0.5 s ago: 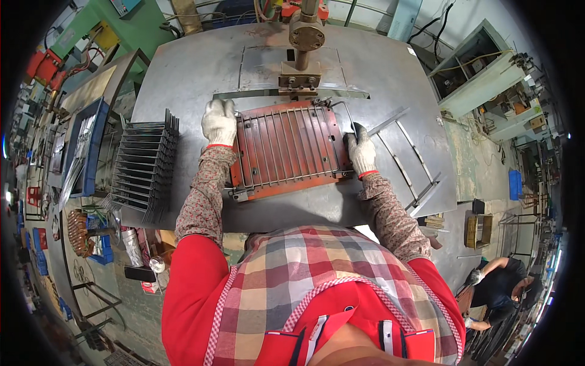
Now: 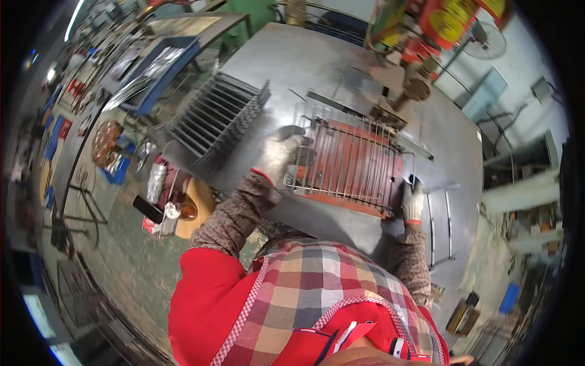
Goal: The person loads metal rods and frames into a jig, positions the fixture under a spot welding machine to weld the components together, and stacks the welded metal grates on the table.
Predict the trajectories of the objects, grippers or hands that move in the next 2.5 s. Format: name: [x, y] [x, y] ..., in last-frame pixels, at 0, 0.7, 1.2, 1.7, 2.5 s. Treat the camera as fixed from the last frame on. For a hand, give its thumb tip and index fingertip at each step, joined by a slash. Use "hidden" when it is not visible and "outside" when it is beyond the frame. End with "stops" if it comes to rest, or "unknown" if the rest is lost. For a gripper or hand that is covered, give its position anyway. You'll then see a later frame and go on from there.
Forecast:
welded metal wire grate: [346, 159] [210, 115] [213, 113] [212, 117] hidden
red welding jig with handles: [352, 168] [351, 165] [353, 165] [343, 167] [372, 282]
left hand: [299, 137]/[303, 132] [169, 129]/[172, 132] [178, 134]/[172, 143] [292, 129]/[287, 129] [381, 243]/[371, 243]
right hand: [407, 183]/[412, 177] [408, 180]/[412, 173] [409, 182]/[412, 174] [405, 186]/[406, 183] [366, 315]/[366, 316]

